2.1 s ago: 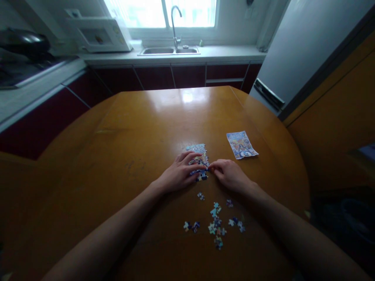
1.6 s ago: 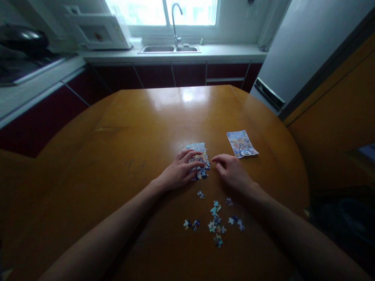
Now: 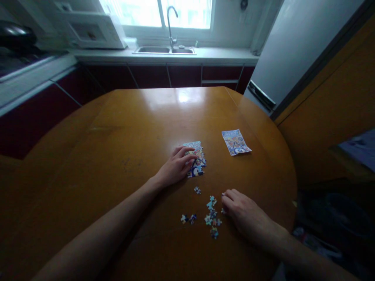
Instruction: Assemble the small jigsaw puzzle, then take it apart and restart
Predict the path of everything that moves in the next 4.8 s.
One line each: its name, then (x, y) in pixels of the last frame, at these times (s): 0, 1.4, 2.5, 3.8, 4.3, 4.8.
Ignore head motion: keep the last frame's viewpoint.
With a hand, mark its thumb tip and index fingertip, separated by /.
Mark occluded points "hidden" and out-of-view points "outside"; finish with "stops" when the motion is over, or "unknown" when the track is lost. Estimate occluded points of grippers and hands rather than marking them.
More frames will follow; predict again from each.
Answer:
dark blue and white puzzle piece: (224, 211) (203, 168) stops
white and navy puzzle piece: (184, 219) (184, 219) (184, 219) (184, 219) (181, 223) (189, 203)
left hand: (192, 162)/(198, 160) (193, 171)/(199, 171) (193, 170)/(202, 171) stops
right hand: (231, 209)/(224, 212) (204, 167)/(205, 165) (209, 169)/(205, 172) (184, 220)/(186, 219) (183, 222)/(184, 222) (185, 222)/(186, 223)

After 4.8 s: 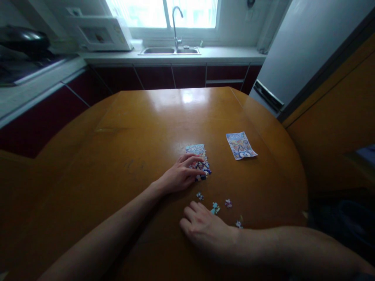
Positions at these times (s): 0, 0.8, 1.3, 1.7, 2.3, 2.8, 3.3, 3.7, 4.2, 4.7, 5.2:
white and navy puzzle piece: (191, 210) (204, 177) (208, 175) stops
right hand: (187, 229)/(188, 230) (205, 177)/(202, 178) (210, 174)/(207, 176) (208, 174)/(207, 177) (209, 174)/(211, 173) (209, 170)/(214, 172) (209, 172)/(214, 174) (210, 173)/(215, 175) (209, 175)/(215, 176) (213, 176)/(218, 177) (216, 188)/(217, 189)

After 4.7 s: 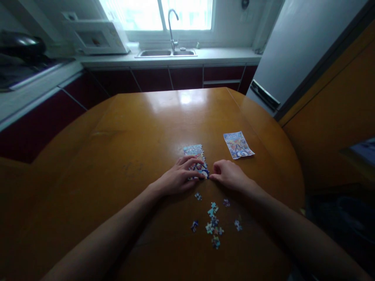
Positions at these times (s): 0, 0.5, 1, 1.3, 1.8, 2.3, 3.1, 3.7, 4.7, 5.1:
light blue puzzle piece: (211, 212) (211, 212) (212, 190) (212, 177) (213, 159) (207, 146) (203, 146) stops
left hand: (196, 180)/(205, 179) (197, 180)/(206, 178) (195, 178)/(205, 177) (195, 178)/(204, 177) (192, 165)/(196, 156) stops
right hand: (211, 177)/(216, 177) (214, 188)/(215, 189) (211, 210)/(210, 211) (209, 215)/(207, 214) (214, 158)/(214, 159) (209, 146)/(207, 147) (205, 146)/(206, 145) (209, 147)/(204, 148) (210, 147)/(206, 148) (210, 166)/(208, 169)

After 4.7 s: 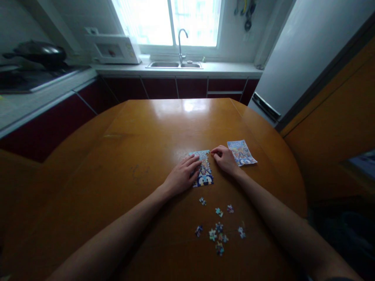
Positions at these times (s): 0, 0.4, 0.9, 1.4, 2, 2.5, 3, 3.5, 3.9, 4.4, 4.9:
turquoise puzzle piece: (219, 212) (219, 212) hidden hidden (216, 153) (212, 152) (210, 151) stops
right hand: (214, 154)/(210, 154) (215, 172)/(213, 175) (217, 208)/(215, 210) (213, 210)/(212, 213) (214, 152)/(213, 150) (214, 150)/(212, 151) (210, 150)/(209, 148) (209, 151)/(207, 148) (209, 152)/(207, 148) (216, 151)/(212, 151) (214, 152)/(209, 153)

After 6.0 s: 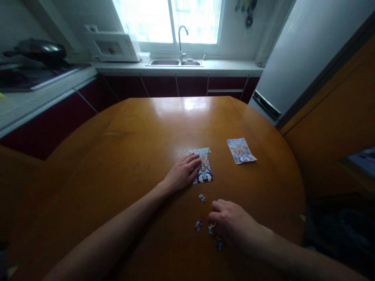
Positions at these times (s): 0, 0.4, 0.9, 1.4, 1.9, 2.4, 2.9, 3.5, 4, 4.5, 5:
pale green puzzle piece: (212, 229) (212, 191) (212, 153) (210, 152) stops
right hand: (215, 226)/(214, 229) (210, 229)/(209, 230) (210, 148)/(212, 149) (210, 150)/(210, 151) (209, 152)/(208, 153) (210, 152)/(210, 152) (212, 155)/(208, 156) (214, 153)/(209, 154) (215, 154)/(210, 154) (211, 163)/(206, 165) (203, 195)/(201, 196)

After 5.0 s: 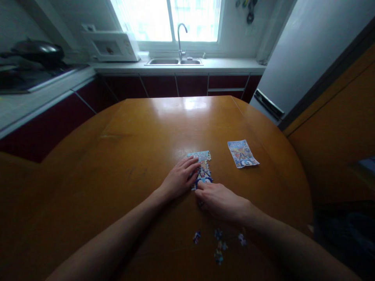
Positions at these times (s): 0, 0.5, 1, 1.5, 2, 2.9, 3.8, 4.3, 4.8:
blue-grey patterned puzzle piece: (201, 203) (212, 160) stops
right hand: (203, 203)/(200, 204) (213, 157)/(213, 157) (208, 159)/(208, 159) (209, 158)/(209, 161) (210, 158)/(210, 155) (216, 159)/(211, 160) (216, 161)/(210, 162) (215, 161)/(210, 162) (213, 165)/(210, 166)

